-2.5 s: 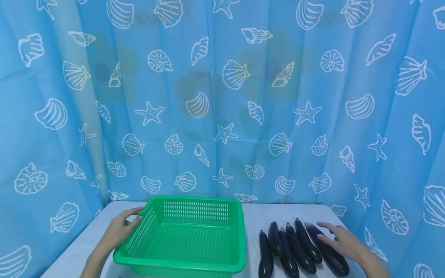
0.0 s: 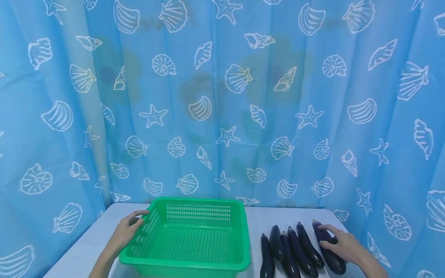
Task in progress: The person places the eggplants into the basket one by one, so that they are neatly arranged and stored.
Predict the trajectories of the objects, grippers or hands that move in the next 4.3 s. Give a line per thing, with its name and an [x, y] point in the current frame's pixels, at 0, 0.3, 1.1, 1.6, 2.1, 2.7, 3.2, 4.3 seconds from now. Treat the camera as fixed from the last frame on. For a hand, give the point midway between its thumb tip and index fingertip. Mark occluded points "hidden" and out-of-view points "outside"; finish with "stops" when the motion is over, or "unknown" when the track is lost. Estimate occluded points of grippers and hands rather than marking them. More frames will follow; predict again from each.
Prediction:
thick dark purple eggplant: [329, 249] [327, 246] [319, 240] [306, 237] [292, 233] [277, 232] [271, 231] [244, 226]
right hand: [316, 232] [315, 229] [308, 222] [296, 220] [283, 215] [269, 215] [264, 213] [238, 209]

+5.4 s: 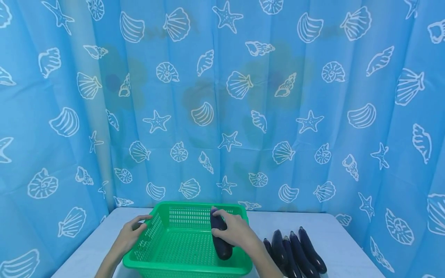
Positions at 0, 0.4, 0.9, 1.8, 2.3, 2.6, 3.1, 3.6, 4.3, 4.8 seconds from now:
thick dark purple eggplant: [220, 235] [210, 239] [203, 243] [198, 249] [196, 250] [196, 251] [196, 250] [199, 249] stops
right hand: [216, 218] [206, 222] [200, 227] [196, 235] [195, 237] [194, 238] [195, 239] [199, 236] [205, 230] [216, 221]

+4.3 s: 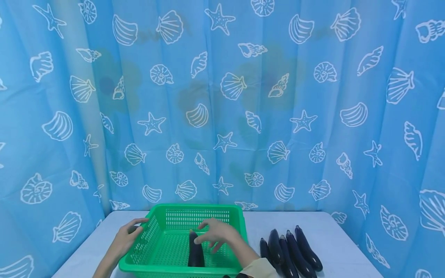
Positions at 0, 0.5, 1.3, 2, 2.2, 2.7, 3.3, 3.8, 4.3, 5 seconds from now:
right hand: [201, 231] [212, 222] [228, 218] [246, 219] [252, 221] [265, 223] [278, 222] [286, 223] [292, 224] [297, 227]

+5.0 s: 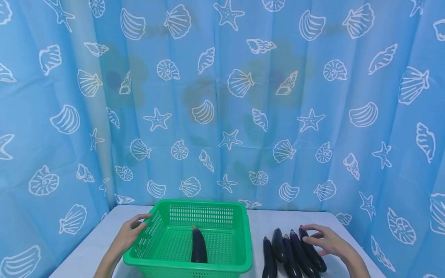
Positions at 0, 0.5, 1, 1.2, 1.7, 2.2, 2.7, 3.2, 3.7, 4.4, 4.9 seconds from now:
slender dark purple eggplant: [311, 250] [311, 250] [311, 249] [311, 250] [311, 250] [312, 250] [312, 250] [314, 249] [315, 248] [315, 244] [314, 241]
right hand: [301, 227] [305, 233] [304, 237] [304, 238] [303, 238] [304, 238] [305, 239] [307, 238] [308, 237] [308, 232] [307, 230]

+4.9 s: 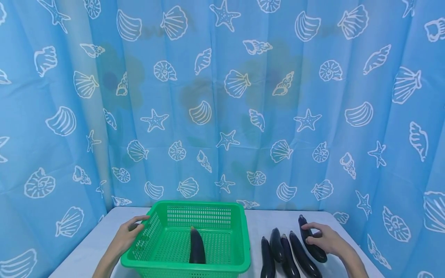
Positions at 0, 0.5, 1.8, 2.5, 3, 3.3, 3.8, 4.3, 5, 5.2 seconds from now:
slender dark purple eggplant: [311, 240] [308, 238] [297, 235] [288, 233] [280, 230] [276, 229] [263, 225] [253, 225] [242, 226] [240, 226]
right hand: [304, 229] [302, 227] [292, 222] [283, 222] [276, 221] [272, 219] [260, 216] [250, 216] [240, 216] [237, 217]

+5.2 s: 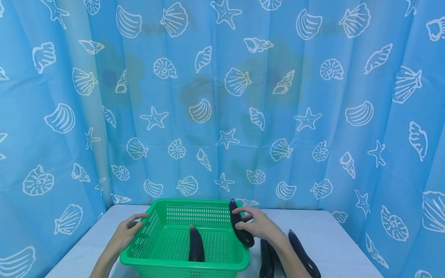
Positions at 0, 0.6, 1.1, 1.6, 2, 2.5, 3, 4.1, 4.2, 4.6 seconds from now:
slender dark purple eggplant: [239, 225] [227, 227] [218, 232] [212, 236] [210, 240] [210, 245] stops
right hand: [237, 215] [225, 218] [216, 224] [209, 228] [207, 232] [207, 235] [208, 238] [211, 236] stops

